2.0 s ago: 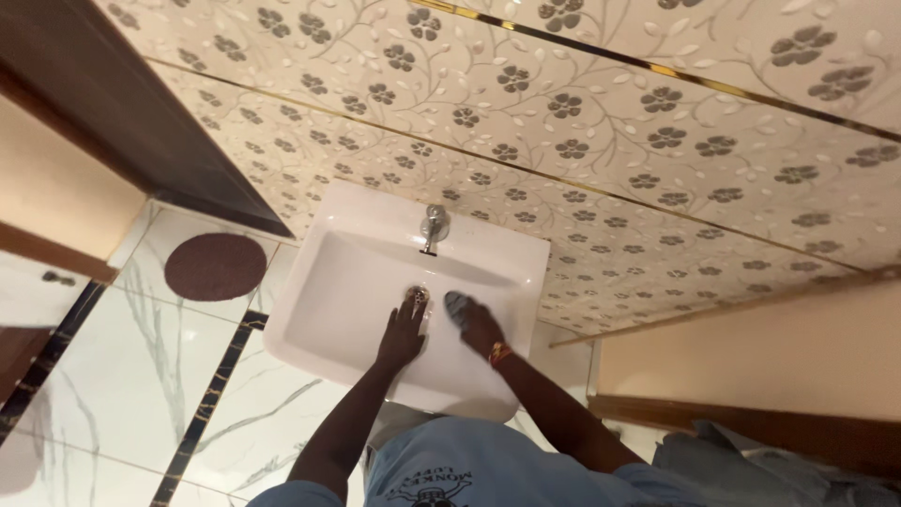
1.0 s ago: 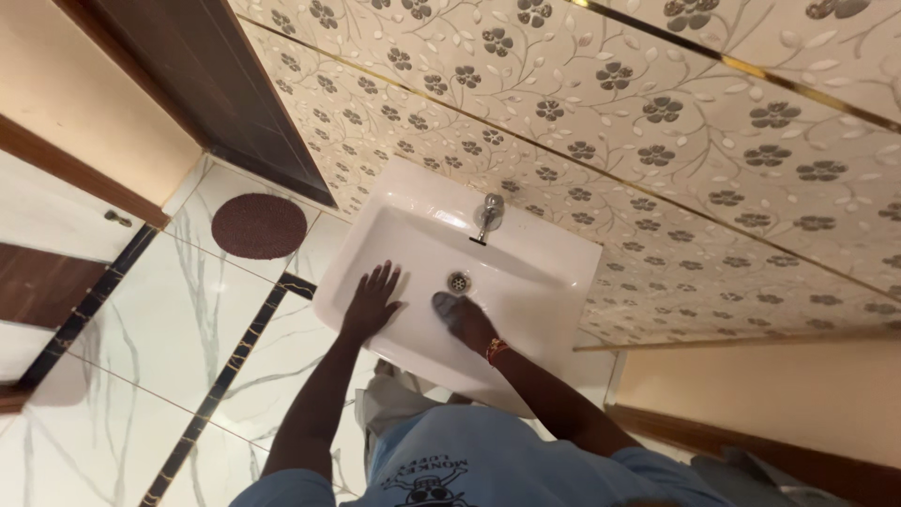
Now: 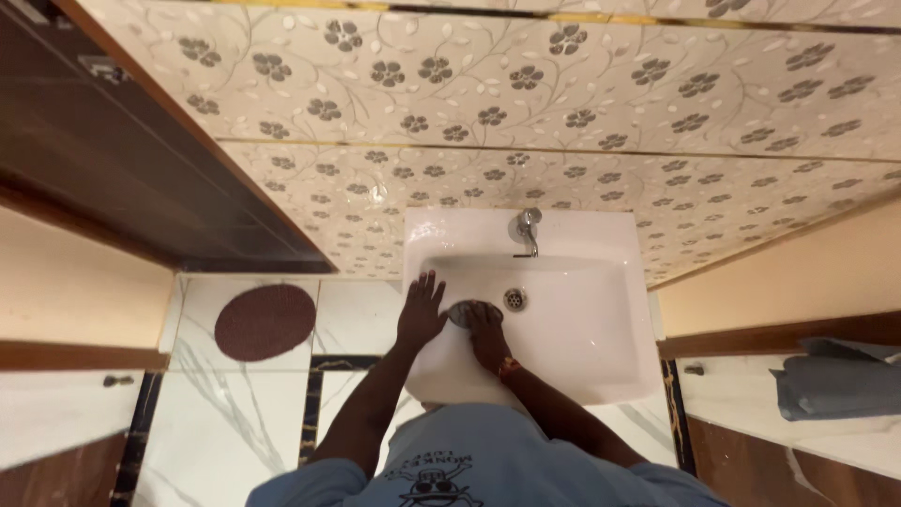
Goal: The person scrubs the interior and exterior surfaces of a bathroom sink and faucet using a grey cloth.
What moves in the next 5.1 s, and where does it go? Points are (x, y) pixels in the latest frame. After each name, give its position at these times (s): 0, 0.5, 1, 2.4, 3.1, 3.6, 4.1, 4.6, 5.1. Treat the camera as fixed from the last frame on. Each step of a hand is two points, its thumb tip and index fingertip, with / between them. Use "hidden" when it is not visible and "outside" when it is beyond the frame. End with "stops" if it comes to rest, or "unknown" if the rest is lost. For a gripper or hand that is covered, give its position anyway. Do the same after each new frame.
grey oval scrub brush: (470, 313) (468, 287) (473, 299) (492, 292) (484, 279) (486, 300) (484, 288) (489, 299) (486, 308)
left hand: (448, 312)/(441, 280) (440, 313)/(442, 286) (465, 306)/(470, 292) (482, 309)/(492, 302) (476, 300)/(481, 277) (478, 317)/(484, 299) (479, 301)/(483, 283) (482, 301)/(481, 295) (482, 315)/(482, 306)
right hand: (471, 337)/(466, 307) (439, 319)/(460, 274) (468, 313)/(469, 292) (484, 343)/(486, 289) (473, 326)/(479, 274) (496, 321)/(491, 298) (487, 293)/(490, 292) (493, 304)/(492, 297) (494, 319)/(490, 305)

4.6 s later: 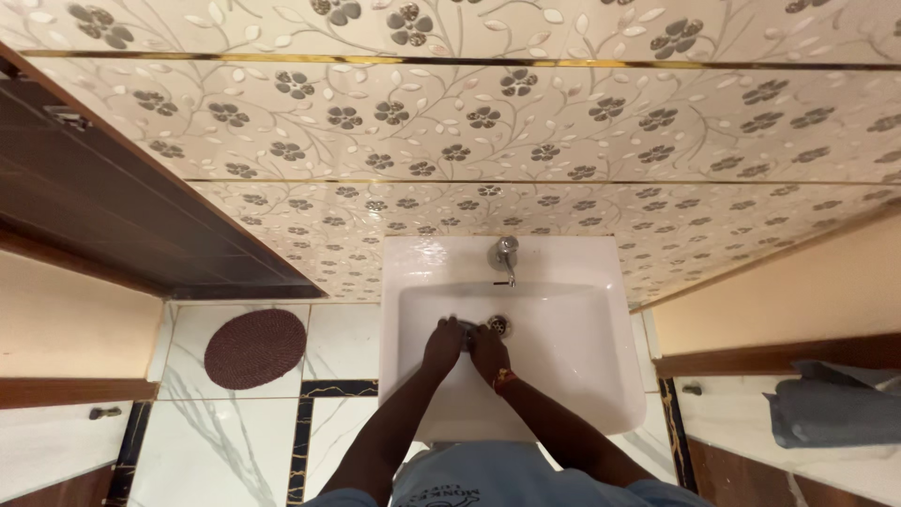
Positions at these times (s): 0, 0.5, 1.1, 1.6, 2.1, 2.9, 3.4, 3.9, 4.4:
grey oval scrub brush: (466, 334) (463, 344) (460, 328) (458, 322) (457, 358) (453, 320) (457, 356) (441, 307) (462, 318)
left hand: (459, 337)/(458, 330) (458, 352)/(458, 341) (456, 341)/(458, 331) (449, 327)/(454, 319) (452, 370)/(444, 347) (449, 333)/(450, 307) (446, 360)/(445, 350) (439, 323)/(439, 298) (413, 333)/(408, 305)
right hand: (469, 340)/(469, 332) (471, 355)/(467, 341) (460, 341)/(459, 326) (452, 328)/(455, 314) (454, 372)/(454, 357) (462, 326)/(454, 314) (448, 362)/(447, 340) (441, 322)/(445, 300) (467, 336)/(477, 313)

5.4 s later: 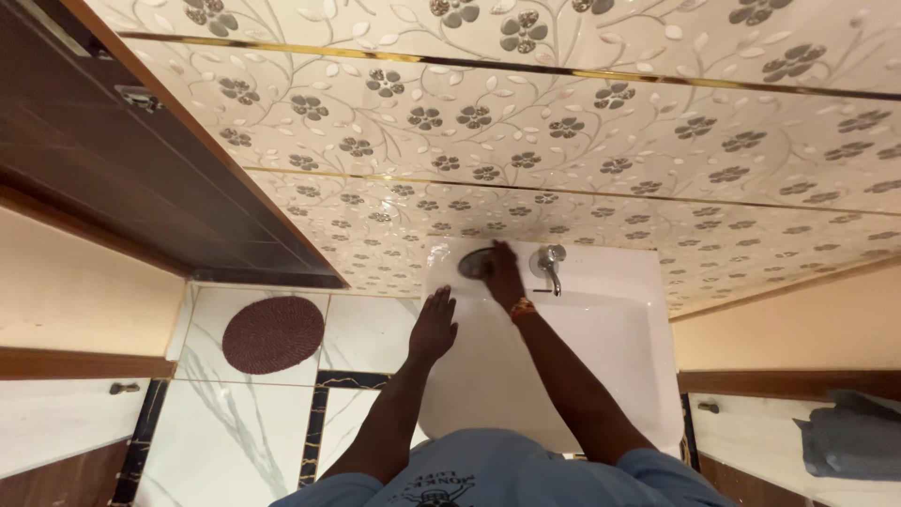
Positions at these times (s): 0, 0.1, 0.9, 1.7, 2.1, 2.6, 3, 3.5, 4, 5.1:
grey oval scrub brush: (479, 263) (491, 258) (492, 242) (474, 270) (484, 302) (591, 311) (484, 301) (595, 309) (462, 299) (465, 291)
right hand: (472, 270)/(483, 253) (485, 263)/(498, 253) (490, 258)/(498, 242) (474, 286)/(482, 268) (483, 317)/(497, 288) (568, 302)/(596, 306) (464, 305)/(488, 297) (573, 302)/(610, 300) (460, 307)/(477, 293) (471, 297)/(480, 290)

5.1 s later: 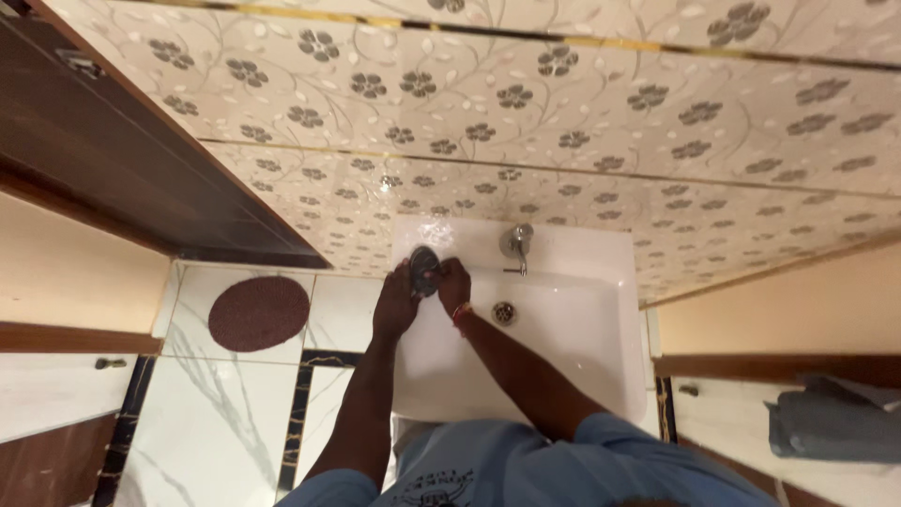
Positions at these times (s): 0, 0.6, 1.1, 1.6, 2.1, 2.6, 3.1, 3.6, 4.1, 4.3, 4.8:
grey oval scrub brush: (424, 272) (574, 296) (567, 293) (586, 264) (594, 241) (556, 233) (612, 243) (611, 239) (553, 239) (603, 247) (605, 285)
left hand: (422, 295)/(406, 263) (434, 303)/(417, 270) stops
right hand: (430, 278)/(440, 271) (580, 295)/(586, 285) (550, 287)/(577, 291) (572, 272)/(599, 262) (591, 255)/(589, 233) (552, 252)/(546, 231) (605, 258)/(606, 238) (605, 249)/(605, 234) (554, 253)/(548, 238) (600, 256)/(596, 239) (609, 301)/(613, 279)

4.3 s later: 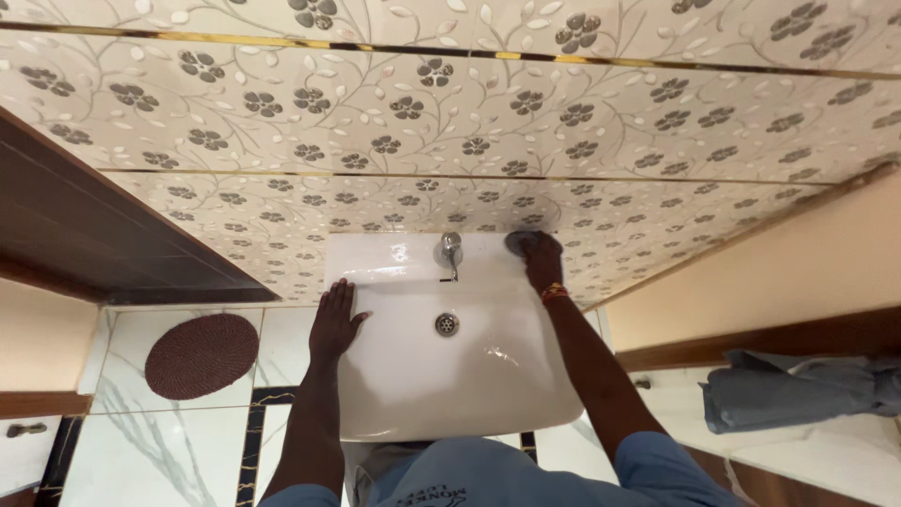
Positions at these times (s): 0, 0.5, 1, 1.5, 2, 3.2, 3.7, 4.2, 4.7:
grey oval scrub brush: (525, 244) (531, 280) (527, 346) (427, 376) (411, 386) (509, 387) (463, 390) (398, 388) (406, 378)
left hand: (369, 313)/(349, 283) (368, 314)/(349, 284) (372, 319)/(351, 287) (377, 410)/(374, 361) (413, 391)/(413, 365) (509, 389)/(504, 364) (453, 391)/(453, 369) (388, 390)/(388, 377) (403, 383)/(400, 374)
right hand: (523, 253)/(518, 237) (536, 295)/(538, 274) (528, 357)/(529, 343) (430, 387)/(430, 363) (399, 401)/(422, 345) (513, 404)/(512, 374) (477, 402)/(463, 385) (416, 396)/(406, 389) (408, 384)/(413, 382)

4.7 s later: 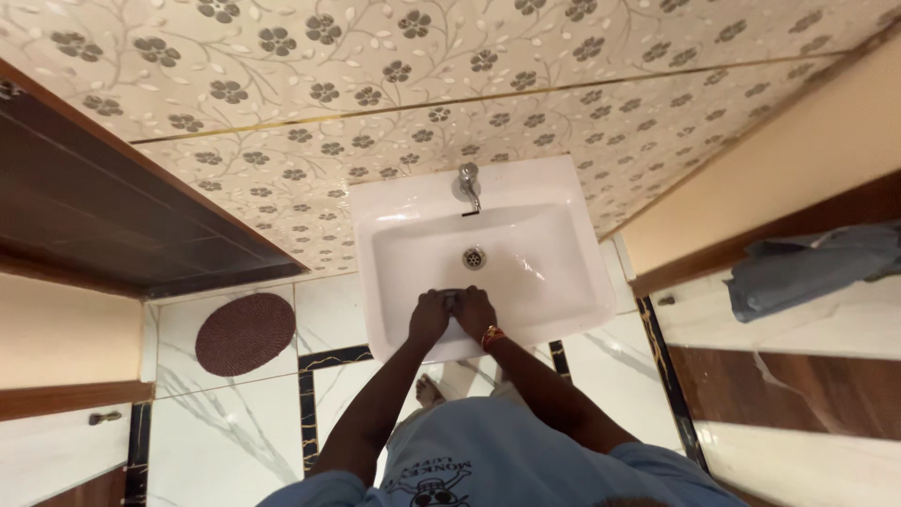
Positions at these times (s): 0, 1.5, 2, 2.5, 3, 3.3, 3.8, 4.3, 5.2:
grey oval scrub brush: (450, 300) (505, 276) (533, 271) (472, 298) (514, 262) (461, 288) (524, 235) (544, 75) (544, 172)
left hand: (449, 305)/(444, 297) (503, 287)/(500, 274) (529, 279)/(528, 271) (466, 301)/(464, 292) (461, 295)/(458, 268) (447, 295)/(443, 268) (475, 259)/(467, 226) (496, 215)/(478, 184) (471, 256)/(456, 222)
right hand: (454, 305)/(457, 304) (511, 290)/(509, 271) (543, 285)/(540, 272) (474, 312)/(474, 293) (521, 267)/(523, 252) (473, 305)/(475, 269) (510, 249)/(530, 226) (521, 101)/(571, 59) (528, 193)/(564, 161)

